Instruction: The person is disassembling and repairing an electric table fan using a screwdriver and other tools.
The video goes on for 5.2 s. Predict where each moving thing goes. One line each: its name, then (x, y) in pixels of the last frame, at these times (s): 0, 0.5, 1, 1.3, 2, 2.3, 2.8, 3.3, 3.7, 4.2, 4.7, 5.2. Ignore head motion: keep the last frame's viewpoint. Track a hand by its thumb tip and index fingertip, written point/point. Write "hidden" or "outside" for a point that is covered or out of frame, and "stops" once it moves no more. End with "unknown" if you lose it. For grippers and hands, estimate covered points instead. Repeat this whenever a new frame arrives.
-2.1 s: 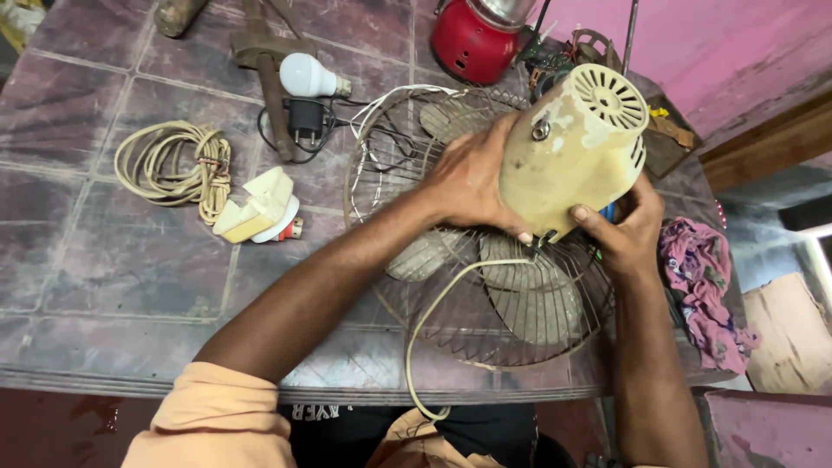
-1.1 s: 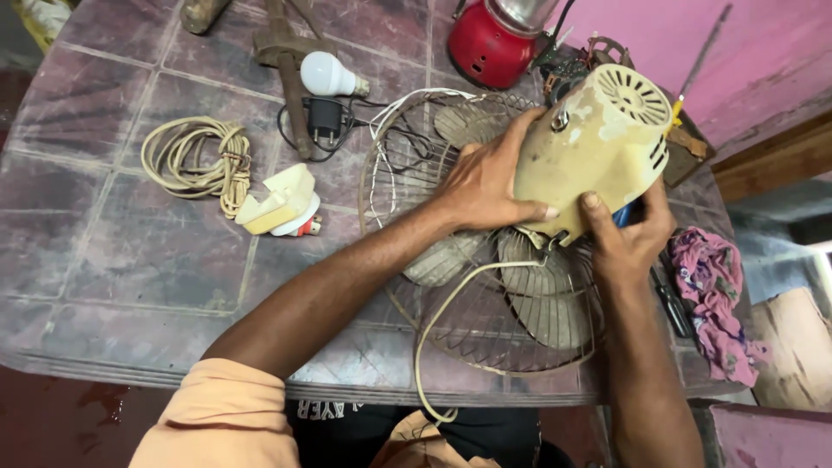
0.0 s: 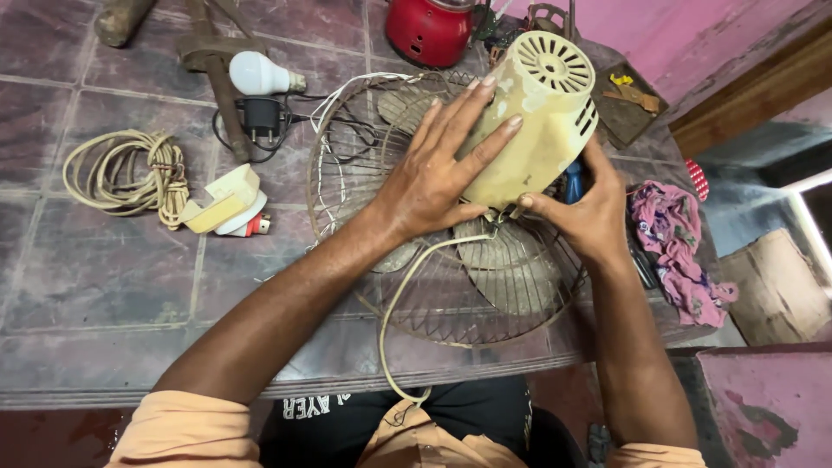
cream table fan with wire guard: (501, 175) (503, 185) (503, 185) (512, 194) (525, 197) (524, 196) (510, 204) (502, 202) (506, 201) (501, 193) (516, 188) (516, 189)
long yellow and blue screwdriver: (573, 175) (689, 191) (617, 123) (614, 122) (619, 347) (613, 321) (619, 255) (639, 263) (673, 269) (665, 204) (700, 206) (605, 338)
left hand: (487, 217)/(518, 121) (494, 196)/(487, 58) (499, 206)/(497, 105) (538, 215)/(494, 121) (553, 214)/(564, 75) (564, 200)/(552, 81) (543, 201)/(532, 83) (525, 212)/(526, 96) (531, 207)/(535, 97) (536, 202)/(519, 92) (535, 199)/(502, 80) (555, 180)/(557, 93)
right hand: (515, 200)/(559, 125) (624, 245)/(657, 206) (559, 188)/(588, 149) (574, 184)/(587, 158) (616, 424)/(647, 370) (598, 390)/(624, 355) (586, 303)/(595, 291) (597, 301)/(604, 302) (600, 288)/(616, 291) (614, 232)/(622, 234) (639, 236)/(647, 227) (646, 428)/(660, 384)

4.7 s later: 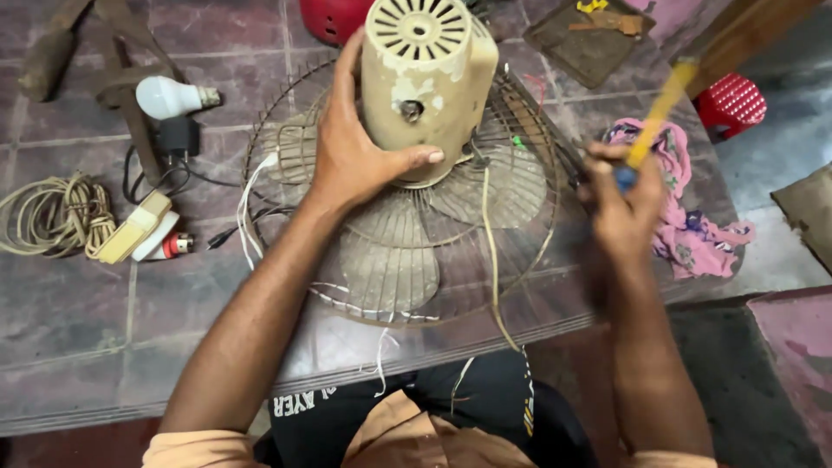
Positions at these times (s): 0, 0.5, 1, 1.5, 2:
cream table fan with wire guard: (413, 146) (396, 149) (378, 143) (383, 142) (386, 142)
long yellow and blue screwdriver: (659, 114) (553, 291) (523, 265) (534, 266) (600, 258)
left hand: (440, 153)/(358, 28) (442, 128)/(400, 28) (445, 124)/(382, 23) (449, 121)/(391, 23) (470, 124)/(404, 10)
right hand: (595, 166)/(603, 154) (598, 384)/(613, 334) (560, 353)/(569, 319) (588, 376)/(592, 329) (693, 368)/(685, 330)

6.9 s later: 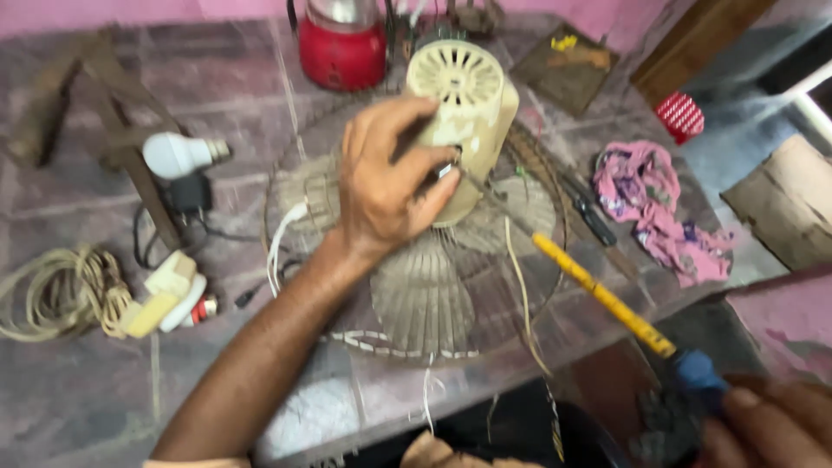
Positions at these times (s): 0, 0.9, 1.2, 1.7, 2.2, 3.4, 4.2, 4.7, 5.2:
long yellow and blue screwdriver: (603, 296) (580, 290) (584, 289) (631, 284) (535, 62) (515, 71) (520, 72) (556, 56) (615, 316)
small metal collar with screw: (450, 165) (455, 160) (455, 159) (457, 161) (478, 147) (462, 149) (469, 149) (462, 153) (440, 163)
left hand: (454, 173)/(446, 154) (455, 172)/(445, 152) (454, 171)/(443, 152) (459, 169)/(446, 155) (469, 171)/(476, 151) (459, 169)/(457, 156) (461, 174)/(466, 164) (462, 171)/(452, 148) (464, 180)/(442, 148)
right hand: (732, 404)/(765, 403) (670, 417)/(687, 398) (671, 415)/(687, 396) (705, 372)/(692, 372) (553, 152)/(551, 122) (480, 151)/(494, 141) (483, 151)/(500, 142) (571, 149)/(574, 112) (735, 403)/(700, 422)

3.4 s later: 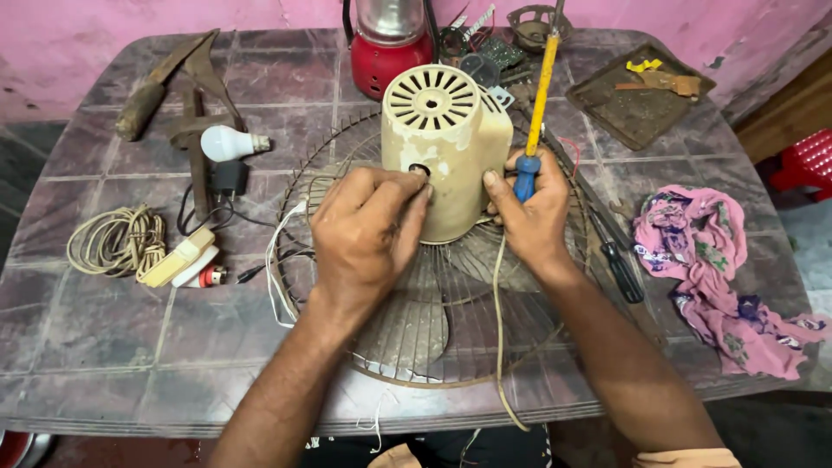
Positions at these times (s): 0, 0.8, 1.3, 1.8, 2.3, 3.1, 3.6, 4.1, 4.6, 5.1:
long yellow and blue screwdriver: (542, 94) (547, 95) (570, 82) (638, 388) (705, 215) (610, 213) stops
black-handled screwdriver: (608, 250) (608, 250) (608, 250) (608, 250) (608, 250) (642, 277) (496, 325) (482, 307) (476, 306) (434, 296)
small metal collar with screw: (420, 174) (423, 175) (417, 179) (398, 185) (412, 176) (412, 176) (407, 180) stops
left hand: (424, 193)/(416, 181) (423, 199)/(420, 190) (425, 196)/(409, 172) (430, 205)/(403, 171) (429, 236)/(410, 206) (433, 237)/(421, 204) (422, 212)/(409, 166) (425, 205)/(408, 172) stops
right hand: (488, 176)/(507, 167) (491, 176)/(513, 169) (572, 187)/(580, 146) outside (785, 344)/(797, 349) (646, 290)/(668, 280) (517, 405)/(584, 427) (481, 408)/(523, 401) (475, 405)/(505, 402) (453, 409)/(486, 411)

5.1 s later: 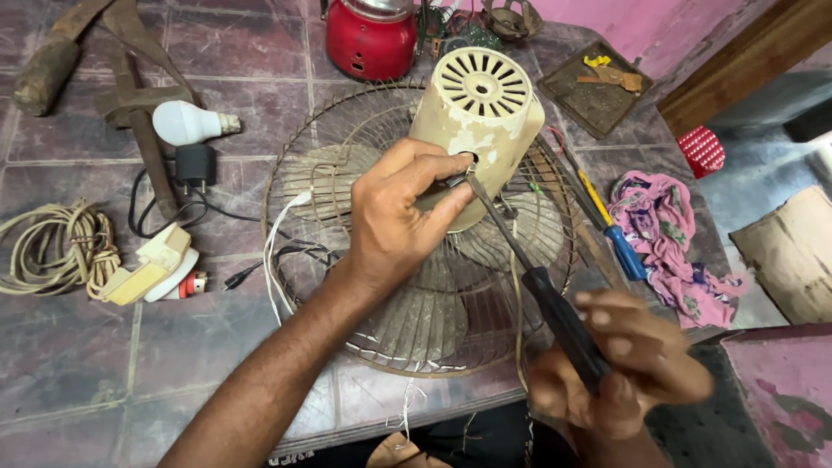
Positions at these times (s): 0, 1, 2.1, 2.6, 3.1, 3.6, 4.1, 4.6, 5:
black-handled screwdriver: (537, 282) (537, 280) (547, 284) (556, 281) (574, 307) (629, 305) (666, 361) (565, 231) hidden
left hand: (471, 192)/(466, 162) (467, 194)/(466, 159) (468, 195)/(465, 160) (465, 192)/(470, 173) (468, 188)/(470, 181) (471, 182)/(461, 174) (480, 177)/(456, 180) (484, 170)/(451, 177) (455, 202)/(432, 181)
right hand: (550, 388)/(619, 384) (583, 410)/(624, 405) (588, 394)/(618, 385) (600, 382)/(644, 387) (620, 371)/(676, 403) (688, 352)/(731, 372) (725, 331)/(743, 308) (507, 199)/(503, 179) (472, 192)/(483, 176)

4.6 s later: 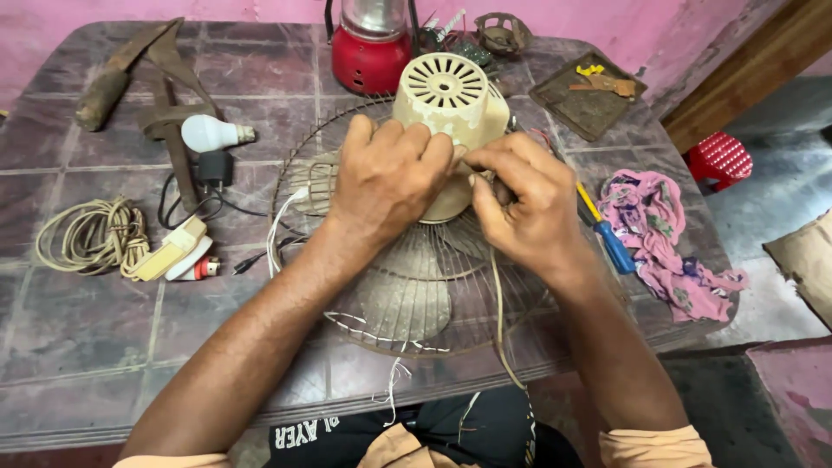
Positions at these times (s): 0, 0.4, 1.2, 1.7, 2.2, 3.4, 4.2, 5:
black-handled screwdriver: (520, 195) hidden hidden hidden hidden hidden (604, 156) (607, 179)
small metal collar with screw: (436, 152) (435, 154) (438, 156) (440, 152) (441, 154) (442, 152) (470, 229) hidden
left hand: (457, 152)/(428, 159) (435, 183)/(413, 164) (428, 174)/(425, 163) (425, 178)/(427, 164) (424, 186)/(428, 163) (429, 196)/(433, 162) (457, 235)/(450, 222) (467, 228)/(456, 200)
right hand: (477, 175)/(470, 156) (448, 171)/(454, 156) (445, 170)/(443, 158) (442, 161)/(455, 162) (444, 163)/(451, 156) (452, 163)/(453, 156) (611, 136)/(605, 134) (583, 173)/(591, 165)

